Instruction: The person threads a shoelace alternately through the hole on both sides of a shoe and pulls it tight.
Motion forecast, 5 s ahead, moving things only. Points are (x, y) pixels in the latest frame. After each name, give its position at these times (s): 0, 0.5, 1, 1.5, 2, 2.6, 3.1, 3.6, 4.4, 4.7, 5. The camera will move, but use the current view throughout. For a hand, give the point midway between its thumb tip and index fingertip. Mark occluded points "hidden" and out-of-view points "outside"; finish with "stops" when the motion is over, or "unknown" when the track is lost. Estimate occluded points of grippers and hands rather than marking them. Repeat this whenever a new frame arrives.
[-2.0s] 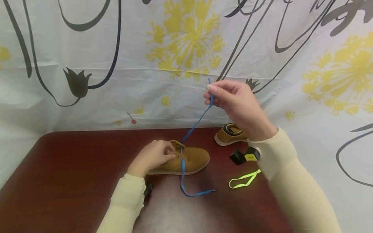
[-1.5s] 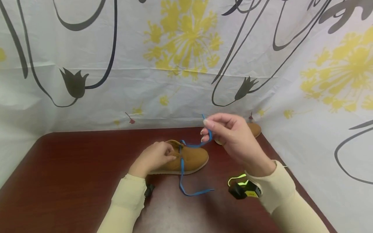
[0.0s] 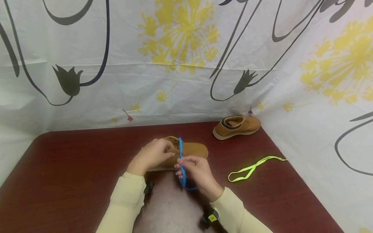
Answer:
blue shoelace: (182, 162) (182, 162) (181, 162) (181, 163) (181, 162) (181, 159) (180, 157) (180, 155) (179, 153) (177, 150) (177, 149)
left hand: (176, 156) (178, 153) (173, 150) (176, 156) (180, 152) (177, 142) (173, 134) (159, 123) (133, 115) (124, 113) (114, 113)
right hand: (180, 162) (180, 159) (179, 158) (179, 158) (179, 157) (188, 149) (185, 152) stops

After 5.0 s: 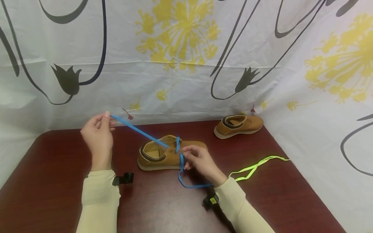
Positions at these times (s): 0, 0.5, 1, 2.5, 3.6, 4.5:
blue shoelace: (176, 149) (177, 149) (177, 148) (180, 156) (182, 162) (177, 159)
left hand: (113, 112) (102, 113) (118, 119) (155, 132) (176, 140) (176, 140)
right hand: (185, 153) (185, 152) (189, 151) (209, 201) (200, 223) (176, 192)

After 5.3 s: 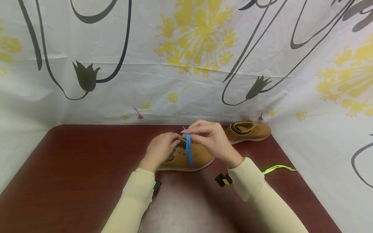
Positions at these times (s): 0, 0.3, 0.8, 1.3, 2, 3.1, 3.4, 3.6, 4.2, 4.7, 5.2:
right hand: (189, 135) (191, 126) (190, 129) (186, 134) (187, 133) (186, 133) (185, 134) (186, 134) (186, 135) (187, 136) (187, 139)

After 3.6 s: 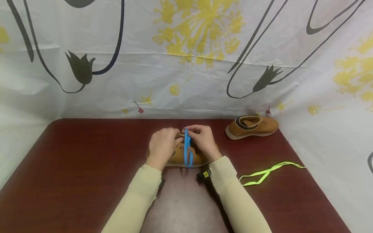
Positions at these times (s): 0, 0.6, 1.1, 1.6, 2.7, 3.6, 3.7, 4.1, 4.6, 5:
blue shoelace: (186, 148) (186, 148) (187, 148) (186, 147) (186, 146) (187, 140) (186, 140) (183, 139) (180, 140) (179, 140)
left hand: (185, 138) (185, 137) (188, 139) (187, 139) (182, 143) (169, 146) (166, 146) (159, 147) (152, 154) (153, 153)
right hand: (188, 130) (188, 130) (189, 132) (189, 134) (193, 135) stops

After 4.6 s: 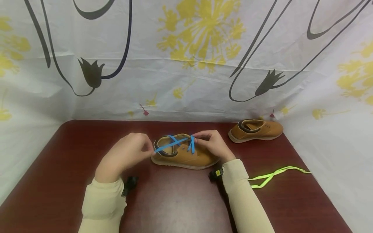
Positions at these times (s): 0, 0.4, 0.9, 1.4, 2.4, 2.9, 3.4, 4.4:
blue shoelace: (182, 141) (181, 141) (179, 141) (176, 138) (191, 144) stops
left hand: (155, 154) (156, 152) (168, 149) (173, 146) (186, 154) (187, 154) (187, 153) (189, 149)
right hand: (195, 139) (196, 139) (179, 133) (176, 141) (189, 139) (189, 146) (187, 147) (186, 138)

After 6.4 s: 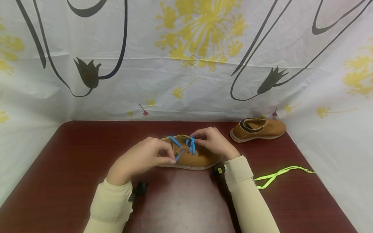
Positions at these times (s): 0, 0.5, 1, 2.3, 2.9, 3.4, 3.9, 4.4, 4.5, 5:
left hand: (177, 163) (174, 171) (171, 138) (176, 130) (170, 125) (163, 119) (152, 111) (170, 124) (174, 128) (186, 142)
right hand: (195, 140) (195, 140) (195, 140) (195, 140) (195, 140) (195, 140) (191, 139) (189, 137) stops

